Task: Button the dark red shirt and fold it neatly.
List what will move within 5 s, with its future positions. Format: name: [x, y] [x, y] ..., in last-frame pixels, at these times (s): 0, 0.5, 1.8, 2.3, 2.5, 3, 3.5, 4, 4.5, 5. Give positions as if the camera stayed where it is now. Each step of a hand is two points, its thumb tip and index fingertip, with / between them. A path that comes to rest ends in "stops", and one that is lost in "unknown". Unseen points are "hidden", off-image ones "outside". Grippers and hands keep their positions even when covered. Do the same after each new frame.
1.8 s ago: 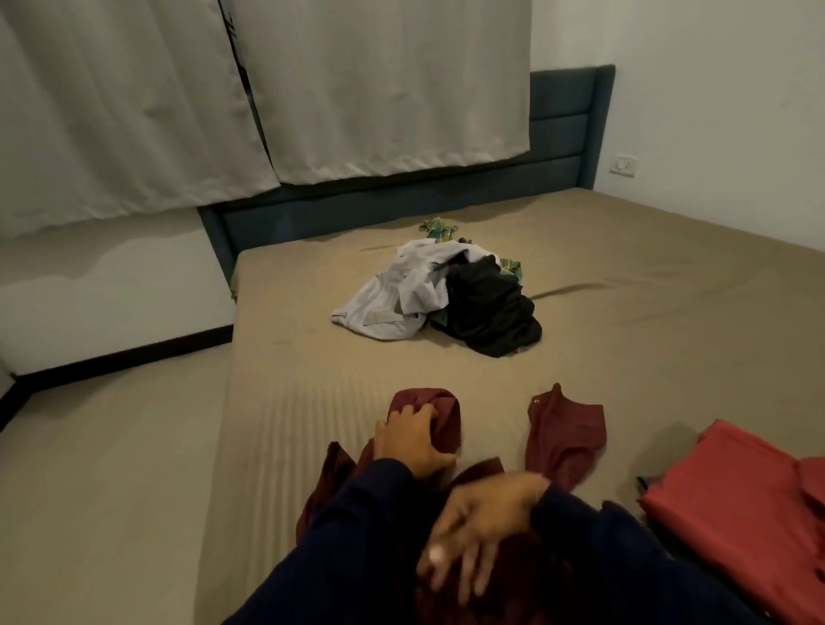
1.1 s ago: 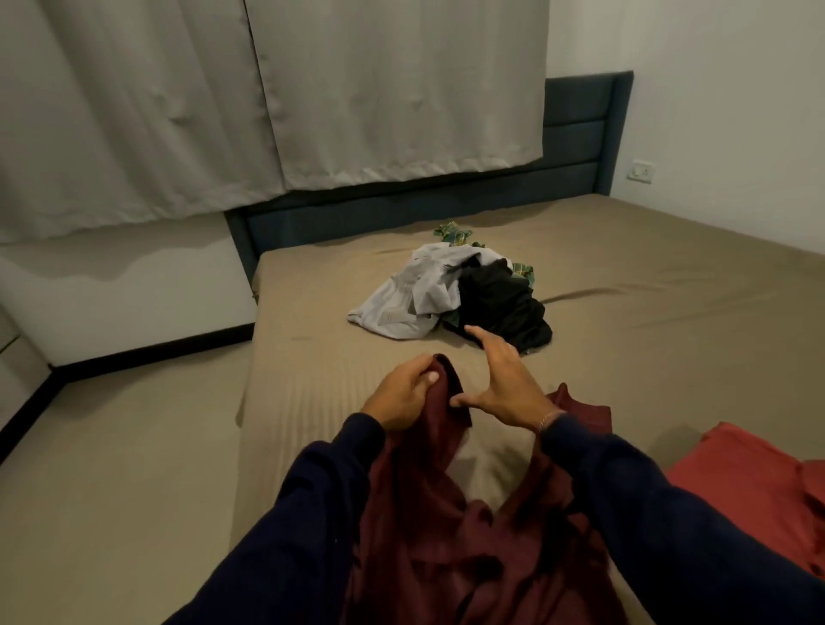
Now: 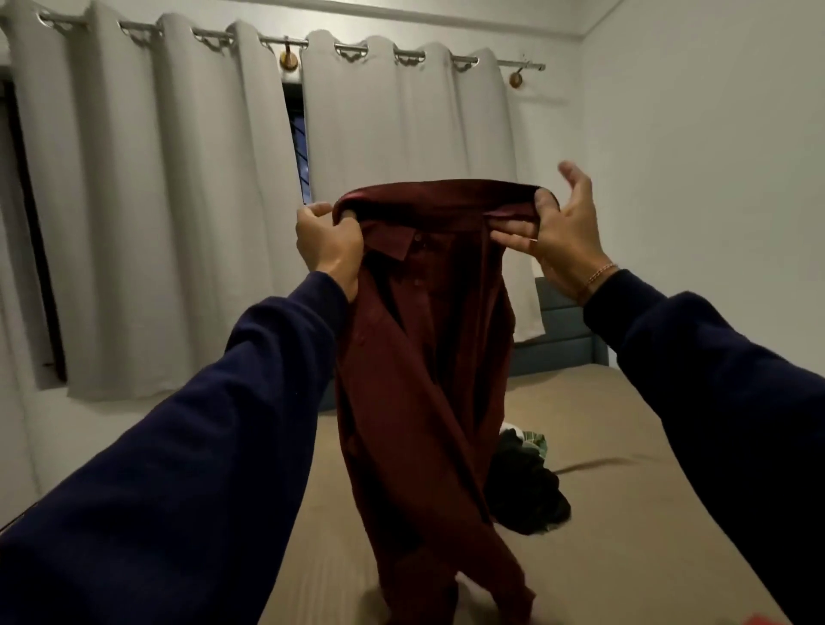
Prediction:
dark red button-up shirt: [425, 393] [454, 381] [484, 567] [484, 569] [483, 564] outside outside outside outside outside
left hand: [348, 211]/[338, 209] [396, 142]/[339, 111] outside/[415, 624] outside outside outside outside outside outside outside
right hand: [539, 196]/[546, 174] [482, 183]/[481, 103] outside outside [530, 616]/outside outside outside outside outside outside

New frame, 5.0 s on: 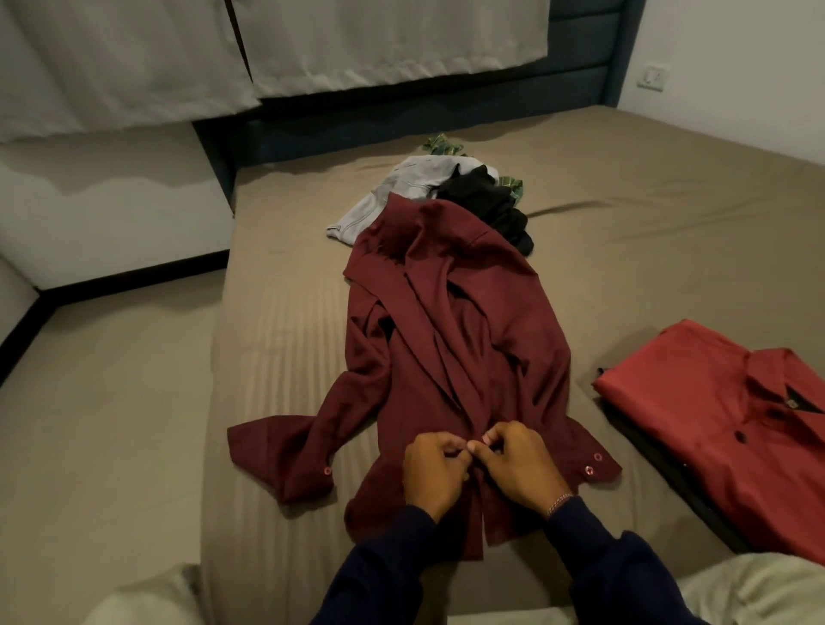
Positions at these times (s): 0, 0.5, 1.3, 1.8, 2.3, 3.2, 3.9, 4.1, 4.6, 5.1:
left hand: [470, 448]/[472, 456] [462, 446]/[465, 447] [453, 445]/[463, 452] [455, 448]/[463, 457] [450, 452]/[462, 462] [462, 455]/[460, 460] [461, 393]/[458, 396] [474, 392]/[466, 382] [465, 388]/[464, 394] [462, 379]/[466, 385]
right hand: [470, 441]/[485, 455] [468, 438]/[466, 445] [456, 462]/[463, 455] [460, 461]/[463, 456] [456, 465]/[457, 460] [469, 439]/[467, 458] [468, 381]/[466, 396] [489, 379]/[492, 384] [480, 388]/[484, 392] [474, 376]/[478, 385]

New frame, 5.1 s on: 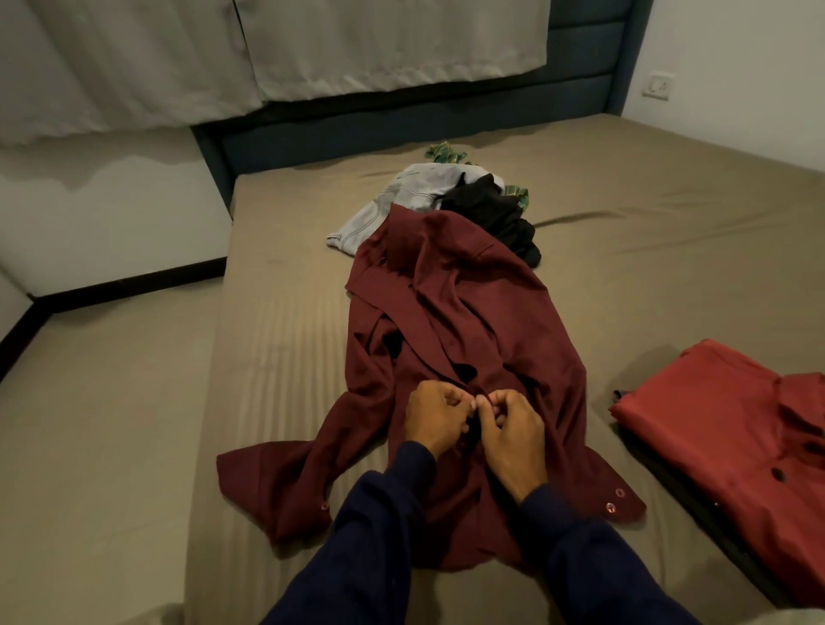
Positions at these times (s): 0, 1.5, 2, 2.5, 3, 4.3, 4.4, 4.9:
left hand: [470, 402]/[474, 409] [458, 412]/[467, 420] [459, 420]/[464, 430] [457, 400]/[458, 400] [460, 365]/[448, 360] [465, 333]/[469, 337] [464, 333]/[467, 338] [465, 344]/[463, 351]
right hand: [483, 400]/[487, 409] [467, 425]/[463, 412] [470, 420]/[465, 412] [446, 371]/[460, 353] [514, 378]/[508, 384] [484, 339]/[510, 313] [480, 362]/[503, 341] [474, 342]/[496, 335]

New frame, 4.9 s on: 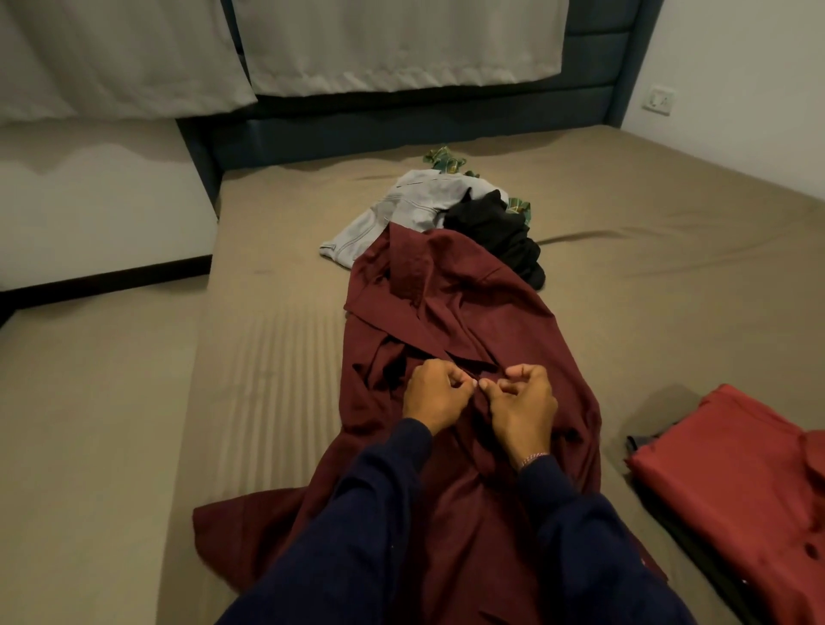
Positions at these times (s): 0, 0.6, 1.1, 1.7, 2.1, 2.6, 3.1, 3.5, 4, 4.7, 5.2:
dark red button-up shirt: [470, 425] [458, 430] [458, 429] [458, 430] [456, 432] [458, 436] [455, 437] [455, 435] [455, 436] [456, 423] [463, 418]
left hand: [472, 382]/[470, 389] [449, 391]/[448, 402] [439, 399]/[438, 409] [444, 396]/[445, 407] [443, 398]/[444, 407] [438, 403]/[441, 414] [442, 406]/[445, 414] [436, 410]/[443, 429] [438, 407]/[447, 418] [414, 397]/[422, 392] [436, 365]/[430, 370]
right hand: [483, 381]/[507, 374] [460, 393]/[482, 383] [465, 388]/[490, 386] [468, 385]/[482, 375] [453, 403]/[477, 393] [457, 420]/[472, 404] [444, 421]/[468, 401] [444, 429]/[445, 414] [451, 422]/[447, 416] [439, 378]/[458, 366] [477, 355]/[489, 372]

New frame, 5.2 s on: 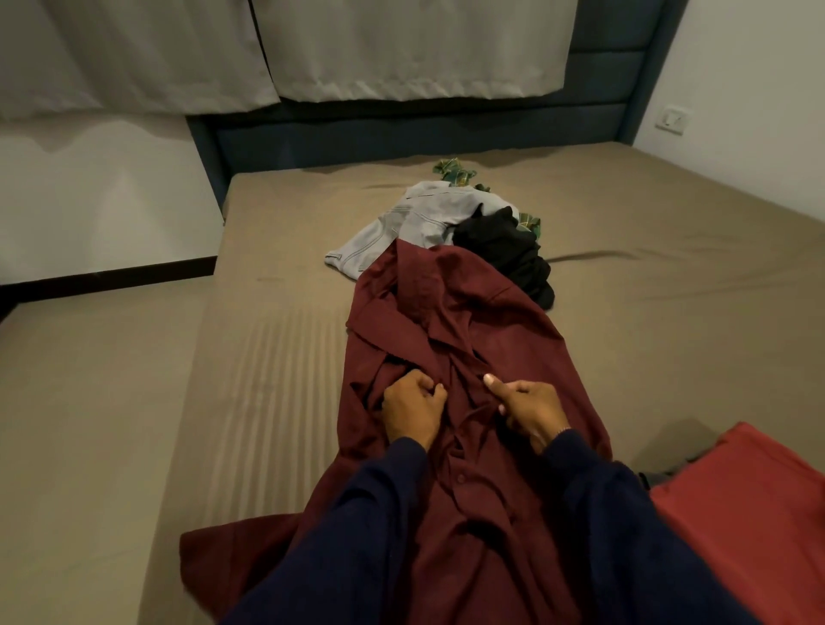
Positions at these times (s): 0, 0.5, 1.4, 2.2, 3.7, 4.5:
left hand: [441, 387]/[434, 392] [476, 388]/[471, 393] [459, 394]/[458, 402] [461, 392]/[459, 403] [454, 395]/[454, 414] [453, 404]/[449, 417]
right hand: [484, 379]/[496, 397] [480, 388]/[489, 384] [472, 397]/[487, 383] [479, 396]/[493, 382] [462, 415]/[464, 402] [461, 416]/[460, 402]

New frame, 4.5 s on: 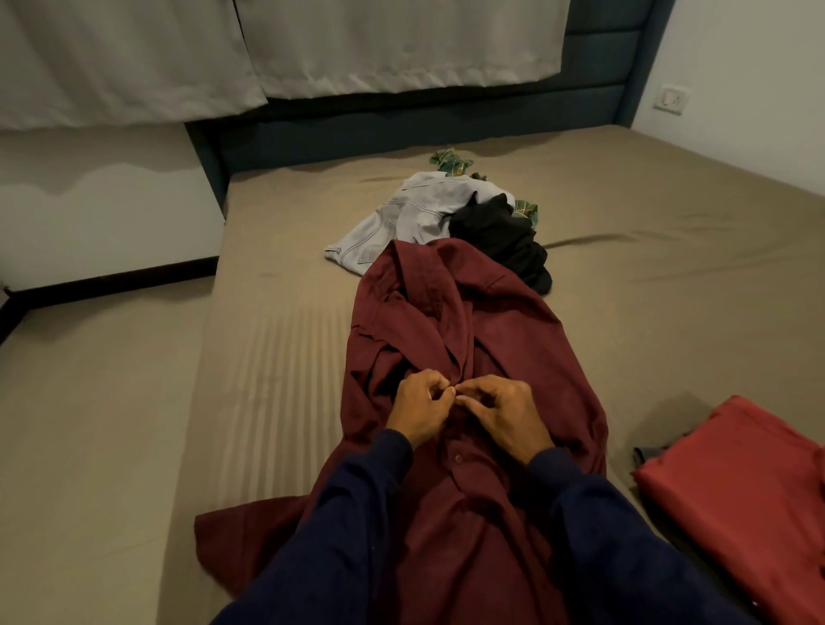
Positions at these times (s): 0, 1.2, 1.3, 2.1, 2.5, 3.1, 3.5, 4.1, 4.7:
dark red button-up shirt: [464, 441] [464, 440] [464, 440] [464, 440] [460, 434] [461, 416] [460, 415] [460, 476] [468, 489]
left hand: [451, 388]/[447, 400] [453, 394]/[461, 409] [453, 394]/[461, 408] [452, 390]/[450, 381] [433, 365]/[439, 374] [437, 355]/[434, 361] [444, 347]/[446, 351] [464, 399]/[473, 409] [483, 427]/[489, 436]
right hand: [459, 399]/[457, 386] [466, 407]/[463, 399] [466, 408]/[463, 399] [456, 362]/[480, 358] [464, 362]/[469, 366] [468, 360]/[467, 363] [473, 333]/[485, 350] [479, 400]/[470, 400] [481, 437]/[485, 436]

